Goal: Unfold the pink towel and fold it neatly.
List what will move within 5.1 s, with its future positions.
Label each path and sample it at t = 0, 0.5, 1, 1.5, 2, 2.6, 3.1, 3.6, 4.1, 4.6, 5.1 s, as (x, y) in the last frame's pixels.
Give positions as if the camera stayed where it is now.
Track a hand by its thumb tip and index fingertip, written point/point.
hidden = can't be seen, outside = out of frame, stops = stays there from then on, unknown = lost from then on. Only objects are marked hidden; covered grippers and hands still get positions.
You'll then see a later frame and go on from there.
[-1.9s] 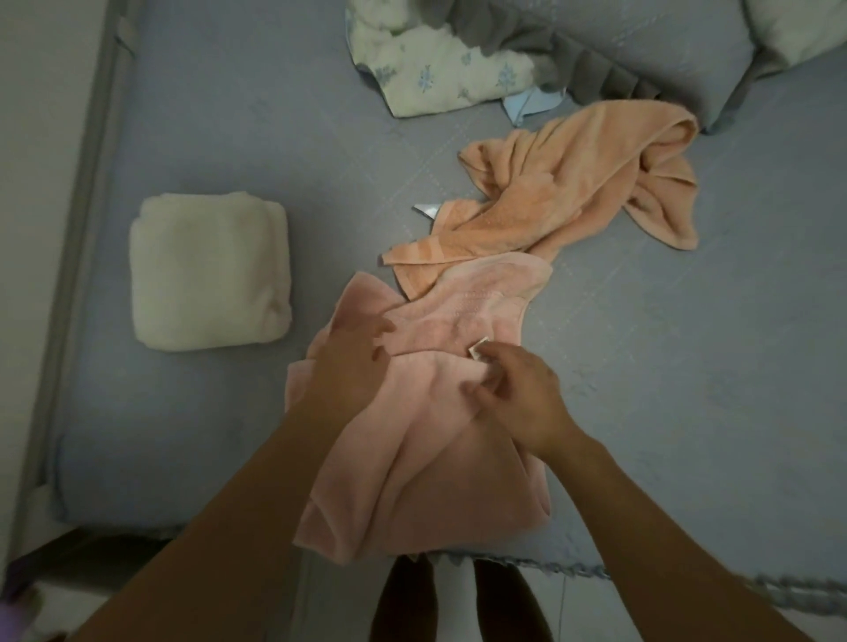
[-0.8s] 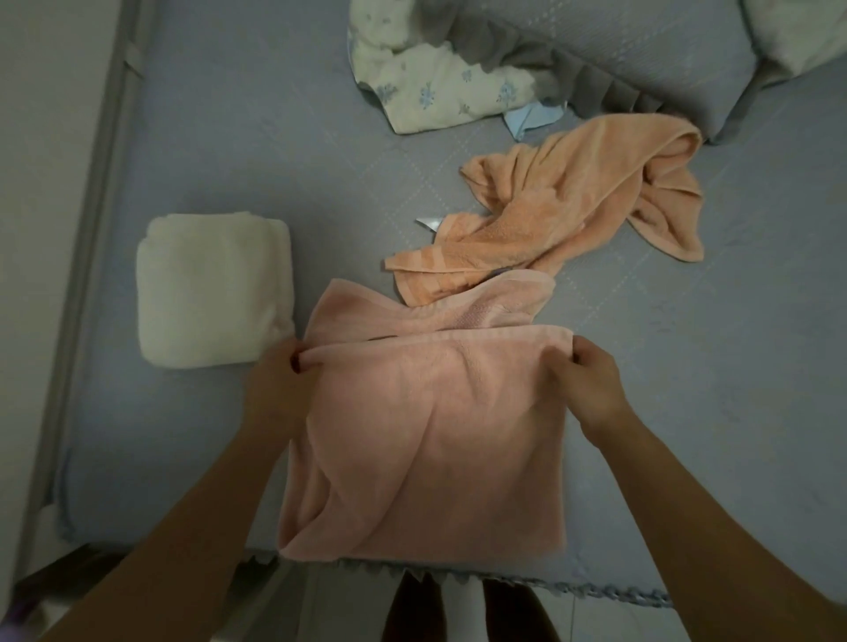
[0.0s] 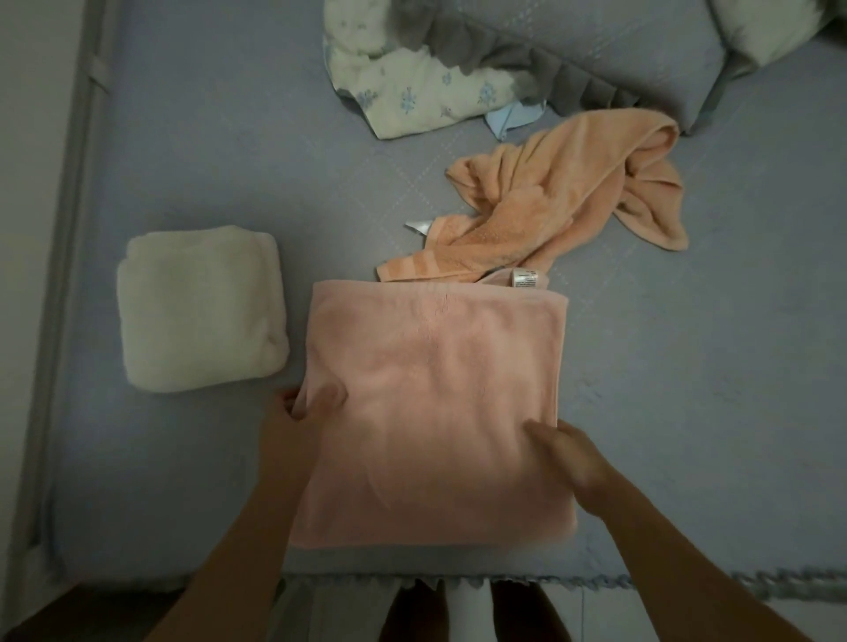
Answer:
pink towel: (434, 413) (438, 417) (475, 478) (478, 484) (473, 489) (436, 472) (450, 460) (449, 451) (454, 442) (455, 459) (456, 447)
left hand: (336, 386)/(320, 401) (331, 503)/(307, 489) (364, 589)/(351, 568) (362, 451)/(368, 437) (362, 442)/(371, 417) (332, 391)/(323, 363) (388, 395)/(387, 404) (296, 330)/(297, 323) (350, 470)/(325, 460) (337, 576)/(342, 589) (366, 571)/(364, 569)
right hand: (525, 424)/(522, 425) (569, 487)/(561, 502) (623, 524)/(619, 529) (562, 379)/(573, 367) (451, 399)/(446, 345) (414, 382)/(424, 375) (517, 352)/(518, 335) (569, 309)/(569, 319) (572, 431)/(578, 433) (609, 521)/(621, 530) (623, 539)/(620, 540)

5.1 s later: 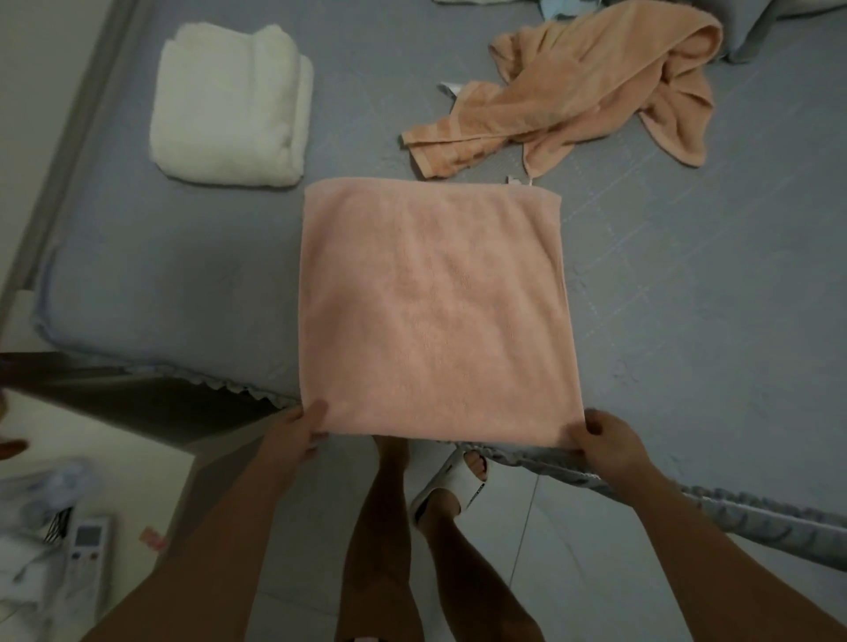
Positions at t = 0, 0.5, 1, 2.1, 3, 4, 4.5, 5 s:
pink towel: (437, 311) (438, 335) (431, 318) (443, 333) (431, 268) (460, 272) (471, 275) (499, 309)
left hand: (325, 399)/(323, 408) (318, 320)/(301, 314) (301, 216)/(301, 225) (344, 424)/(338, 421) (310, 246)/(300, 246) (378, 277)/(368, 248) (386, 262)/(367, 237) (427, 377)/(424, 376)
right hand: (574, 425)/(571, 429) (553, 347)/(561, 344) (557, 219)/(559, 240) (557, 443)/(553, 444) (552, 234)/(562, 247) (378, 310)/(381, 260) (596, 291)/(616, 282) (604, 258)/(602, 259)

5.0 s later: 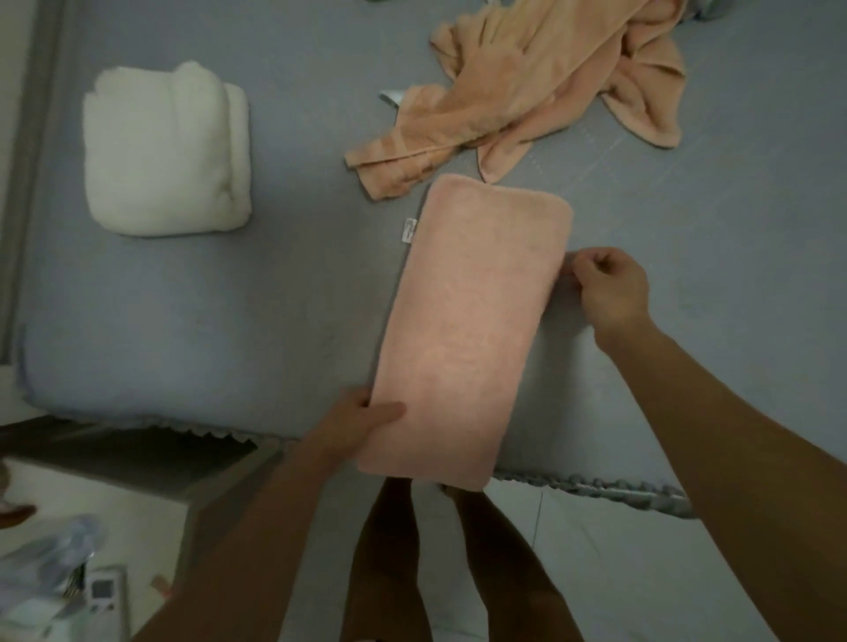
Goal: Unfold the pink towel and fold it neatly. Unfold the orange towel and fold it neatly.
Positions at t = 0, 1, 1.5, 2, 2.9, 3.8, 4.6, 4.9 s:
pink towel: (466, 331) (466, 378) (470, 349) (470, 342) (467, 337) (221, 202) (130, 123) (123, 122)
left hand: (400, 409)/(399, 405) (410, 402)/(420, 361) (414, 295)/(395, 269) (443, 281)/(434, 278) (432, 333)/(424, 289) (123, 177)/(151, 188) (73, 120)/(28, 86) (273, 121)/(287, 91)
right hand: (571, 265)/(568, 267) (560, 409)/(525, 401) (527, 311)/(539, 316) (515, 289)/(520, 285) (503, 322)/(528, 278) (303, 199)/(306, 196) (210, 124)/(246, 140) (374, 108)/(394, 95)

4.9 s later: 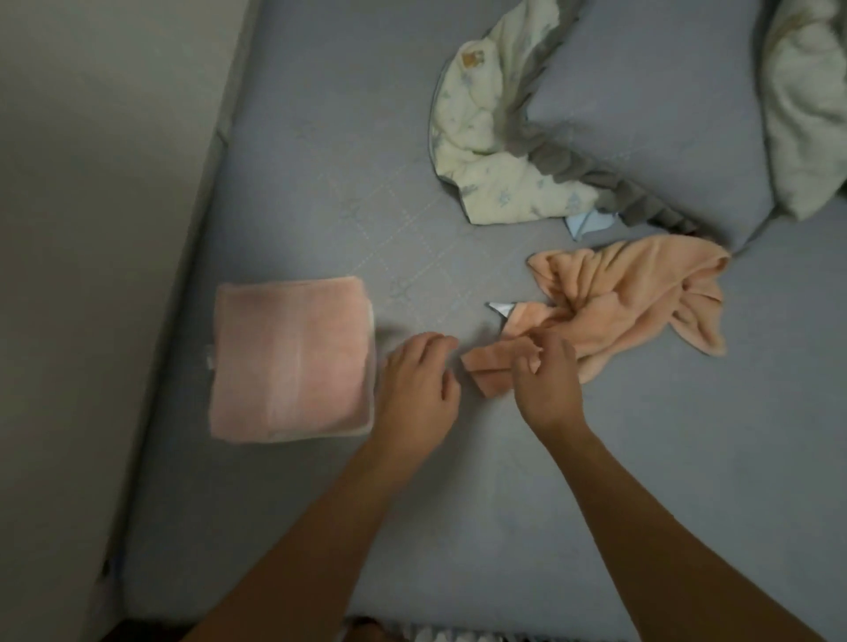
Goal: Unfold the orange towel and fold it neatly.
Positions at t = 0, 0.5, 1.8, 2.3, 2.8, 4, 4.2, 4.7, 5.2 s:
orange towel: (619, 298) (603, 322) (570, 463) (702, 300) (603, 435) (583, 480) (579, 479) (591, 456) (578, 455)
left hand: (448, 378)/(454, 347) (587, 413)/(569, 399) (551, 437)/(582, 456) (751, 227)/(749, 183) (520, 534)/(524, 537) (534, 384)/(532, 388) (546, 383)/(537, 378) (570, 332)/(569, 326) (524, 399)/(505, 405)
right hand: (521, 356)/(529, 337) (666, 339)/(654, 355) (638, 453)/(630, 450) outside (722, 552)/(710, 553) (695, 531)/(695, 532) (687, 463)/(692, 458) (745, 386)/(735, 390) (693, 483)/(703, 481)

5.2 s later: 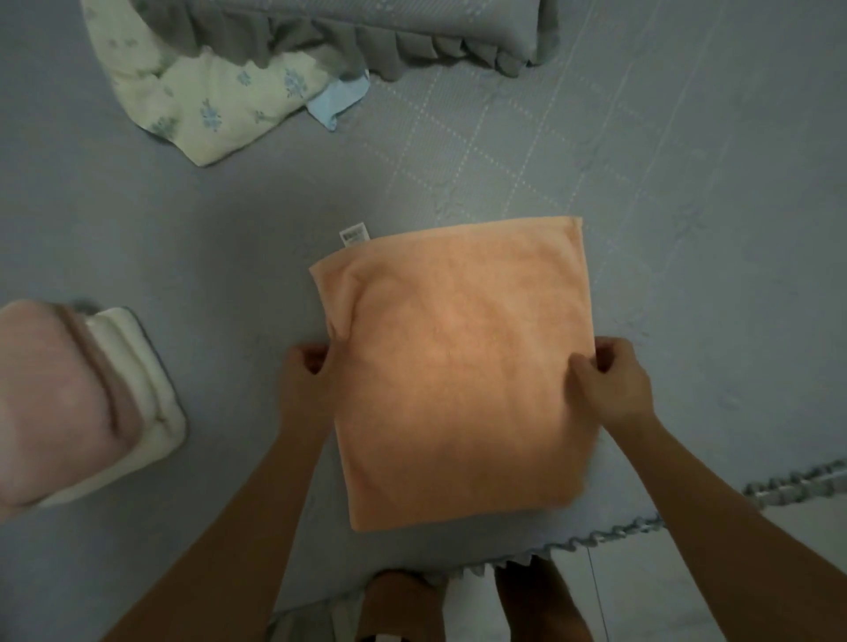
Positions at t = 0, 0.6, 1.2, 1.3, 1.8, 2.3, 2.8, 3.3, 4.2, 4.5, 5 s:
orange towel: (461, 371) (456, 374) (469, 390) (471, 393) (477, 411) (482, 429) (478, 407) (481, 399) (481, 408) (485, 416) (490, 470)
left hand: (340, 343)/(329, 357) (365, 472)/(354, 486) (352, 499)/(357, 518) (373, 506)/(374, 506) (379, 525)/(371, 523) (410, 444)/(393, 402) (363, 330)/(349, 288) (395, 356)/(392, 321) (429, 572)/(421, 532) (403, 562)/(402, 535) (356, 585)/(352, 566)
right hand: (575, 356)/(591, 349) (565, 468)/(562, 470) (632, 509)/(646, 534) (625, 516)/(630, 530) (632, 501)/(628, 504) (566, 425)/(596, 371) (556, 330)/(596, 287) (557, 347)/(581, 300) (613, 516)/(627, 498) (617, 507)/(632, 478) (641, 538)/(625, 549)

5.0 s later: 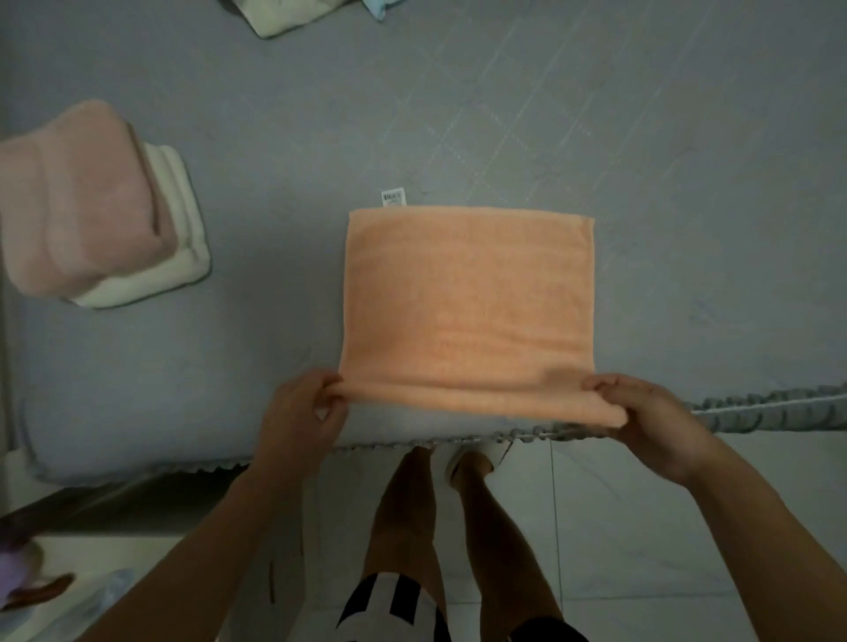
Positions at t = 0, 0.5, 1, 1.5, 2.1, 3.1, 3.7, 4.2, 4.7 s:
orange towel: (471, 315) (474, 263) (452, 225) (431, 241) (437, 235) (438, 251) (443, 261) (439, 256) (435, 256)
left hand: (338, 397)/(336, 387) (372, 236)/(357, 224) (334, 233)/(332, 256) (347, 219)/(328, 200) (320, 235)/(322, 251) (317, 274)/(328, 292) (342, 290)/(336, 304) (311, 257)/(311, 265) (396, 281)/(371, 242)
right hand: (596, 394)/(579, 391) (575, 264)/(597, 256) (571, 190)/(573, 209) (418, 230)/(415, 181) (525, 159)/(531, 150) (539, 189)/(540, 209) (550, 227)/(554, 245) (538, 191)/(545, 196) (445, 260)/(449, 210)

